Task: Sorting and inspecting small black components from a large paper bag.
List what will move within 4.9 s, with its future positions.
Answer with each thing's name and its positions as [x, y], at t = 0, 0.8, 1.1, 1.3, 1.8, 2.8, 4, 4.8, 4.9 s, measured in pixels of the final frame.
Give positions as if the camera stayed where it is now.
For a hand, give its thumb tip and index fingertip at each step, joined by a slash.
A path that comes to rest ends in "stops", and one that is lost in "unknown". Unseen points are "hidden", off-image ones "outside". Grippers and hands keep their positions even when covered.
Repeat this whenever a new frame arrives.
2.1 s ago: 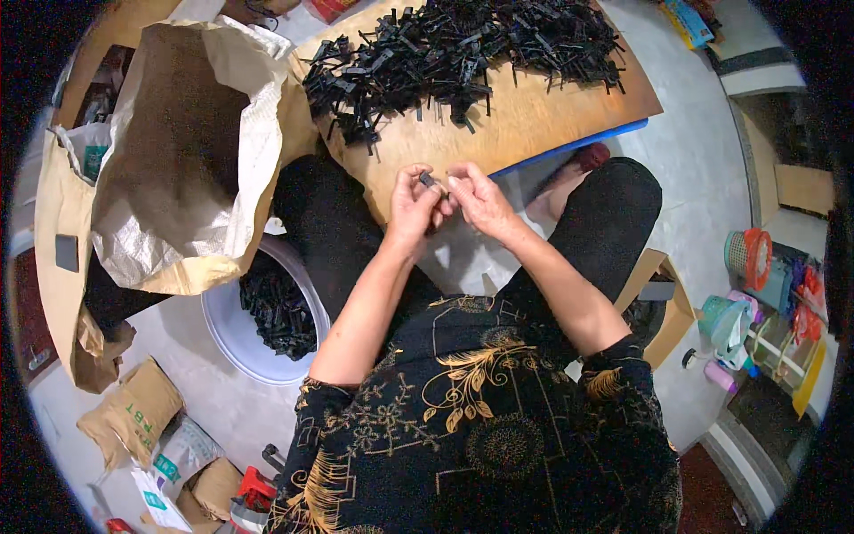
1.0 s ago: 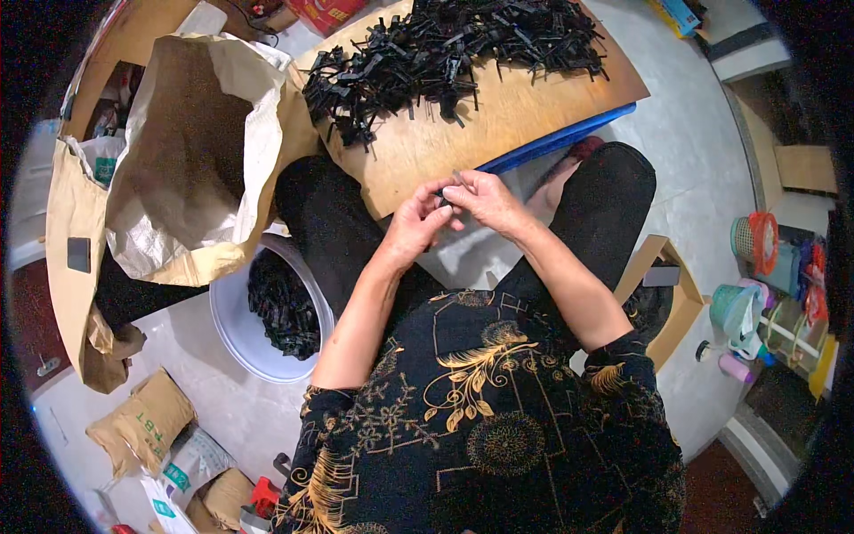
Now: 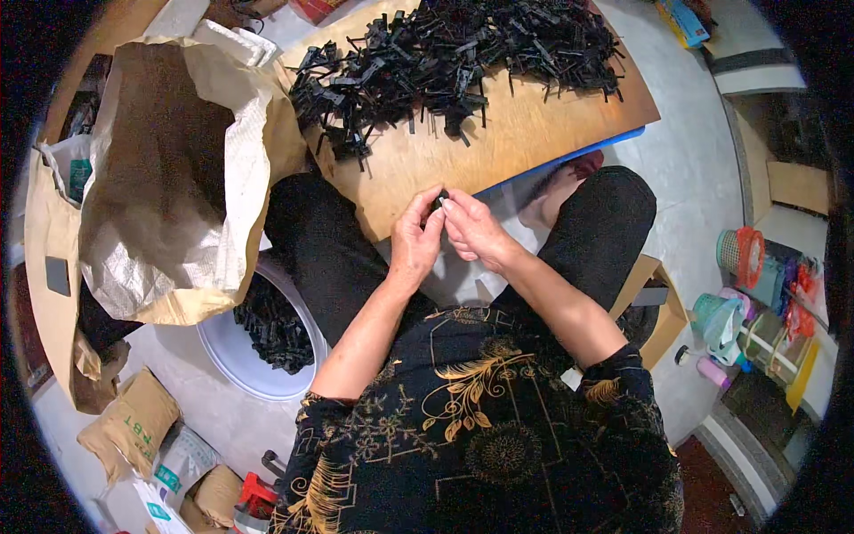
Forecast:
small black plastic component: hidden hidden [471, 95] [421, 177] [441, 228] [434, 226] [450, 242] [437, 222] [437, 222]
left hand: [442, 209]/[441, 189] [255, 324]/[244, 312] [329, 289]/[301, 253] [408, 225]/[392, 178] [428, 235]/[437, 207] [448, 236]/[436, 218] [456, 259]/[461, 225] [442, 236]/[442, 211] [441, 234]/[442, 211]
right hand: [447, 201]/[434, 201] [477, 97]/[480, 85] [471, 110]/[466, 114] [450, 197]/[443, 203] [455, 257]/[447, 255] [447, 232]/[446, 236] [455, 240]/[448, 235] [448, 229]/[436, 226] [447, 228]/[438, 229]

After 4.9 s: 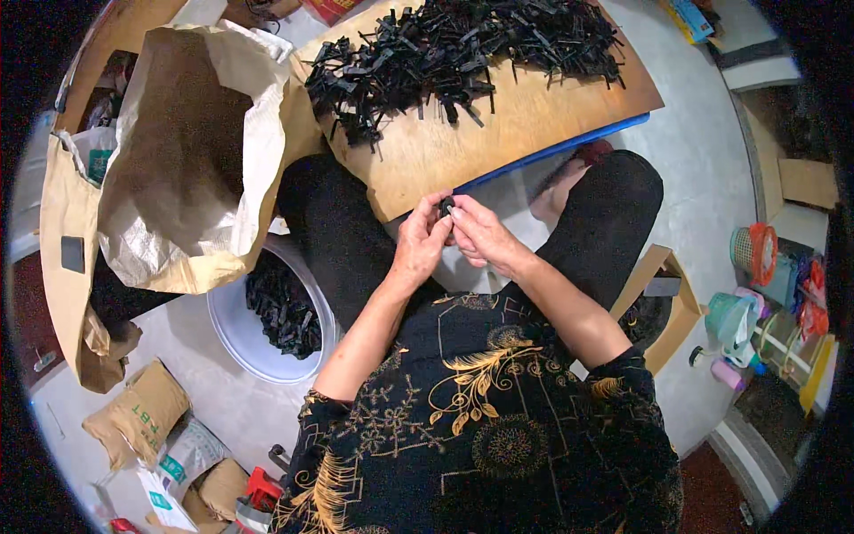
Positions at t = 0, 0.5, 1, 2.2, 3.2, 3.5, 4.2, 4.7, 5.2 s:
small black plastic component: [446, 206] [444, 201] hidden [433, 256] hidden hidden [411, 235] [430, 258] hidden
small black plastic component: hidden hidden hidden [467, 210] [444, 208] [441, 206] [418, 201] [446, 225] [450, 196]
left hand: [450, 217]/[450, 195] [448, 209]/[448, 192] [454, 210]/[456, 206] [442, 214]/[468, 186] [461, 218]/[450, 202] [451, 212]/[442, 196] [417, 199]/[417, 180] [451, 221]/[458, 197] [449, 210]/[447, 184]
right hand: [455, 211]/[447, 212] [460, 191]/[461, 182] [478, 92]/[485, 85] [477, 190]/[466, 199] [459, 214]/[458, 215] [452, 209]/[451, 209] [453, 205]/[450, 204] [453, 212]/[446, 211] [467, 185]/[451, 194]

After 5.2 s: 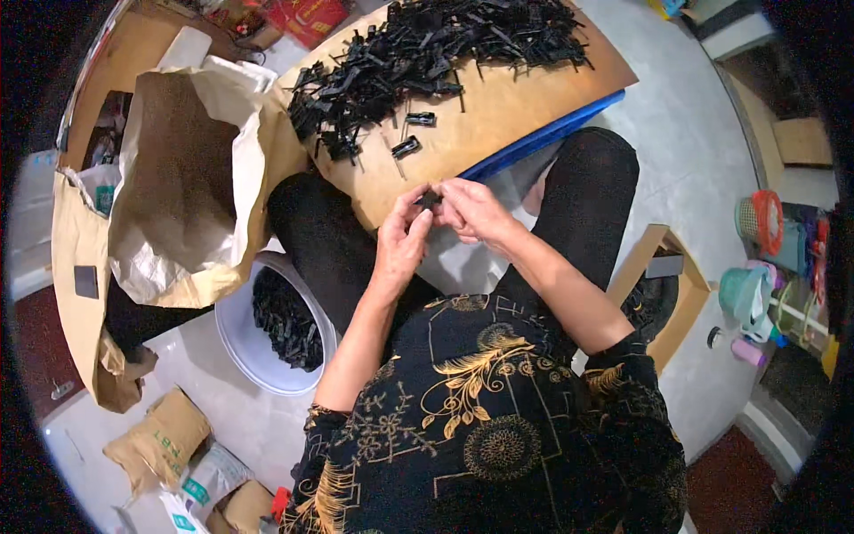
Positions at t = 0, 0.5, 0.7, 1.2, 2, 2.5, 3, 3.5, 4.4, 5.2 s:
small black plastic component: [406, 147] [406, 147] [406, 147] [406, 147] [404, 161] [430, 257] [420, 221] [429, 224] [425, 219] [406, 210]
left hand: [429, 213]/[426, 188] [424, 207]/[420, 187] [425, 206]/[422, 187] [425, 202]/[422, 183] [313, 277]/[306, 256] [408, 254]/[441, 227] [434, 232]/[424, 208] [444, 232]/[433, 217] [442, 225]/[428, 212] [423, 216]/[414, 197]
right hand: [442, 187]/[430, 198] [429, 200]/[415, 198] [429, 198]/[417, 198] [426, 192]/[420, 200] [414, 170]/[406, 150] [446, 252]/[418, 236] [436, 218]/[432, 220] [438, 225]/[439, 230] [437, 220]/[440, 229] [436, 210]/[436, 210]

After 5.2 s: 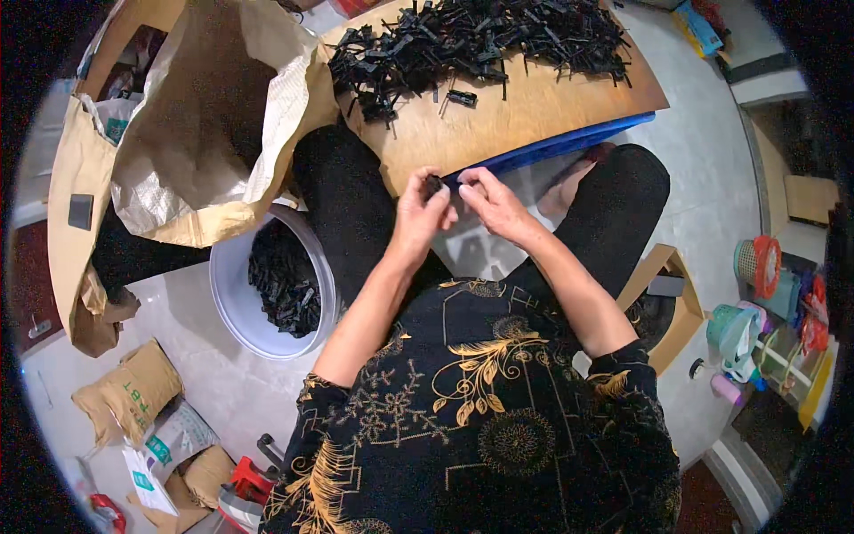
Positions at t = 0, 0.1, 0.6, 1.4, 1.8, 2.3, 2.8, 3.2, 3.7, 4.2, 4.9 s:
small black plastic component: [432, 184] [430, 179] [441, 185] [451, 206] [445, 196] [444, 200] [445, 197] [428, 178] [445, 195] [460, 198] [451, 181]
left hand: [449, 192]/[442, 173] [441, 188]/[437, 168] [436, 187]/[432, 167] [463, 222]/[461, 194] [461, 211]/[449, 185] [460, 212]/[448, 191] [458, 205]/[447, 184] [442, 184]/[432, 168] [442, 190]/[447, 172] [451, 190]/[452, 182] [454, 191]/[453, 170]
right hand: [463, 189]/[461, 190] [464, 188]/[462, 188] [464, 198]/[462, 190] [464, 204]/[455, 206] [463, 196]/[457, 204] [456, 202]/[453, 209] [455, 197]/[457, 200] [465, 185]/[461, 182] [470, 185]/[465, 187] [468, 197]/[456, 177] [469, 182]/[456, 184]

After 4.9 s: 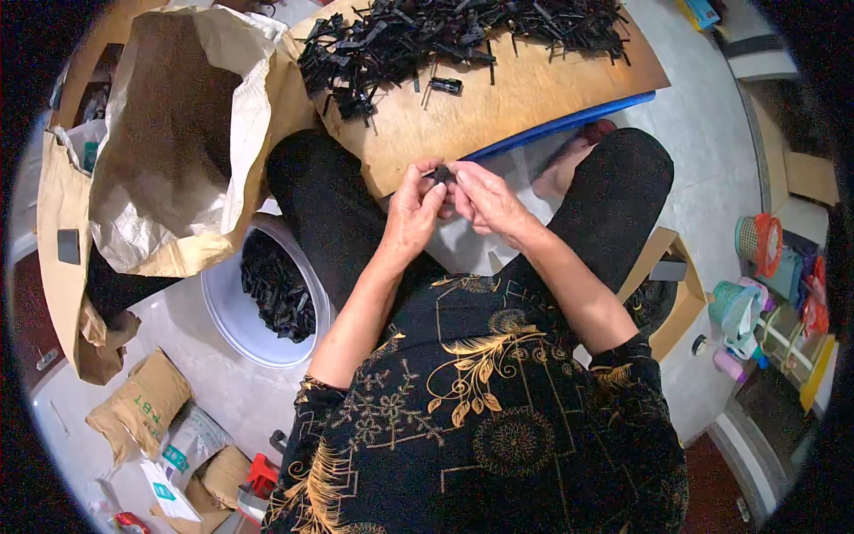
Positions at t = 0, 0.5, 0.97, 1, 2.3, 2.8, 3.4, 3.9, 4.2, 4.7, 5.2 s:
small black plastic component: [442, 175] [447, 172] [435, 165] [429, 162] [431, 221] hidden hidden [431, 215] [437, 223] hidden hidden
small black plastic component: [446, 85] [446, 85] [446, 85] [446, 85] [444, 176] [446, 180] [427, 165] [451, 177] [455, 187] [446, 167] [449, 165]
left hand: [445, 186]/[443, 163] [448, 182]/[448, 163] [437, 174]/[435, 152] [434, 172]/[431, 152] [452, 182]/[444, 163] [463, 189]/[448, 170] [444, 170]/[433, 154] [444, 175]/[451, 154] [456, 185]/[465, 164] [449, 181]/[445, 154] [451, 176]/[448, 153]
right hand: [461, 176]/[447, 177] [456, 177]/[442, 174] [447, 162]/[443, 157] [448, 155]/[446, 145] [473, 175]/[467, 162] [456, 180]/[456, 185] [452, 168]/[455, 168] [464, 166]/[458, 166] [461, 174]/[454, 175] [460, 159]/[456, 178] [454, 168]/[444, 170]

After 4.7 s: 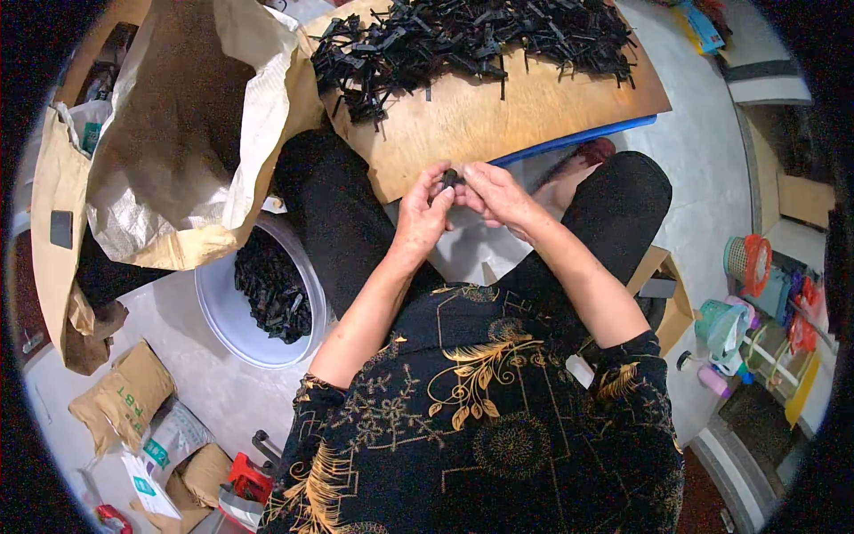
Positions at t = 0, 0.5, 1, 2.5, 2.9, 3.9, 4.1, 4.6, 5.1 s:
small black plastic component: hidden hidden hidden [462, 174] [455, 183] [452, 171] [428, 168] [457, 193] [451, 185]
left hand: [453, 192]/[449, 165] [455, 187]/[452, 163] [455, 188]/[452, 166] [470, 203]/[453, 157] [461, 198]/[454, 173] [451, 188]/[446, 161] [430, 178]/[421, 148] [456, 197]/[456, 172] [462, 200]/[457, 173]
right hand: [465, 171]/[459, 189] [458, 179]/[448, 180] [457, 177]/[445, 177] [463, 184]/[461, 185] [468, 191]/[461, 193] [457, 179]/[450, 170] [461, 178]/[456, 171] [468, 181]/[465, 186] [464, 183]/[461, 195]

